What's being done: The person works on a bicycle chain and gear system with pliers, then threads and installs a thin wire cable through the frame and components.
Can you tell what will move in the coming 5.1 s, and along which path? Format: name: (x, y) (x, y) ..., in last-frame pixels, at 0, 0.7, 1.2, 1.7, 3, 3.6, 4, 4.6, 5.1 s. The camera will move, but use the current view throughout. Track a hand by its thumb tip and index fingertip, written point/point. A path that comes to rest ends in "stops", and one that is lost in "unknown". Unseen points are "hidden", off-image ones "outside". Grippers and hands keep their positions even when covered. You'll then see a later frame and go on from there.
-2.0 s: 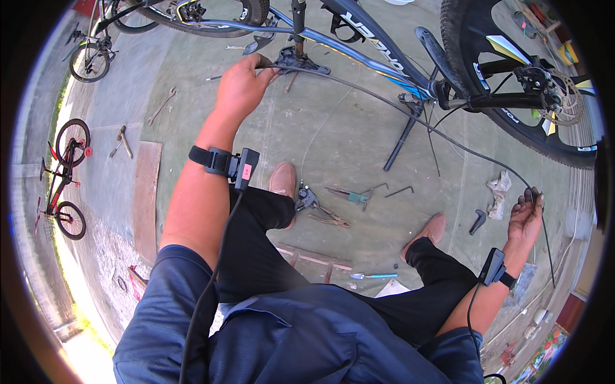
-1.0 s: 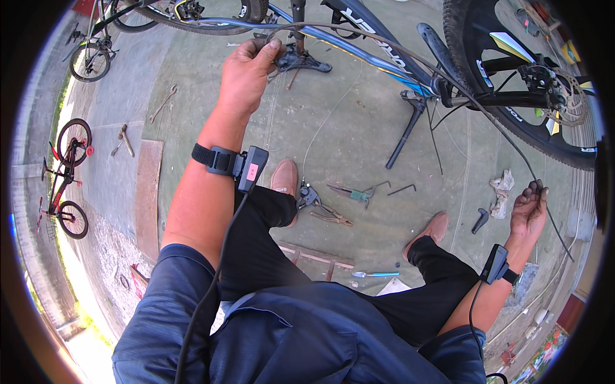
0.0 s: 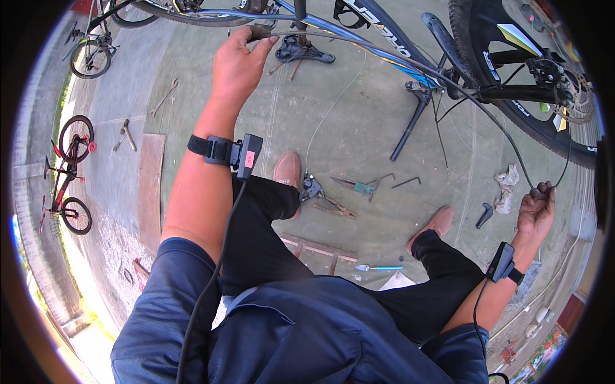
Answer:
black cable housing: (428, 70) (430, 78) (402, 147) (410, 147) (413, 135) (425, 165) (425, 166) (426, 165) (431, 172)
left hand: (274, 37)/(265, 35) (291, 50)/(284, 46) (348, 111)/(345, 100) (364, 127)/(359, 116) (370, 130)/(366, 124) (386, 165)/(383, 158) (388, 167)/(386, 161) (390, 166)/(388, 160) (400, 174)/(394, 170)
right hand: (552, 191)/(547, 184) (552, 193)/(548, 183) (491, 194)/(482, 185) (498, 200)/(491, 187) (524, 175)/(520, 166) (527, 172)/(525, 165) (528, 174)/(525, 166) (525, 172)/(523, 165) (530, 171)/(528, 164)

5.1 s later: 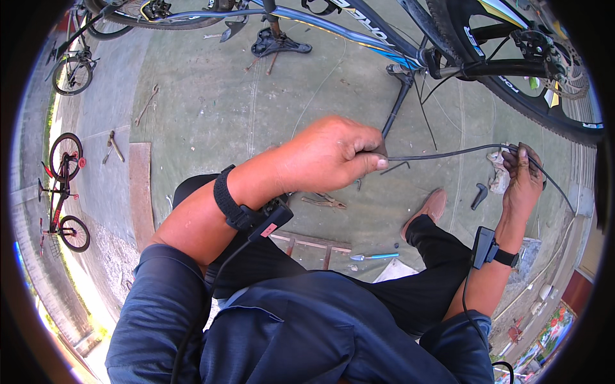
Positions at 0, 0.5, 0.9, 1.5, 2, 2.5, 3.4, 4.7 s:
black cable housing: (415, 157) (420, 167) (429, 193) (408, 151) (404, 121) (414, 138) (410, 139) (408, 140)
left hand: (378, 164)/(372, 159) (386, 176)/(379, 170) (399, 205)/(392, 197) (375, 166)/(370, 158) (343, 119)/(337, 113) (340, 124)/(335, 116) stops
right hand: (523, 150)/(520, 143) (520, 148)/(517, 142) (513, 143)/(512, 137) (510, 138)/(508, 134) (517, 150)/(507, 141) (510, 150)/(505, 141) (506, 147)/(496, 139) unknown

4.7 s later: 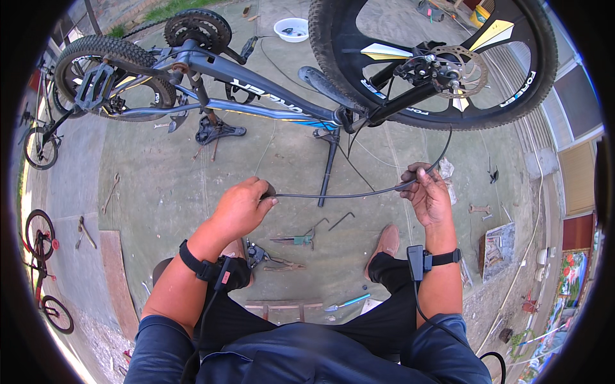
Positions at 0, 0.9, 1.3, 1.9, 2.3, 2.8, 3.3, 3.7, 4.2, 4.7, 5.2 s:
black cable housing: (329, 197) (303, 171) (305, 167) (300, 155) (336, 204) (366, 223) (413, 256) (346, 252) (312, 281) (311, 285) (301, 289)
left hand: (273, 202)/(267, 196) (272, 183)/(266, 178) (268, 186)/(262, 177) (259, 188)/(253, 180) (298, 231)/(294, 222) (309, 252)/(303, 242) (322, 270)/(318, 251) (296, 229)/(294, 198) (294, 229)/(290, 213) (295, 234)/(286, 217) (283, 219)/(276, 210)

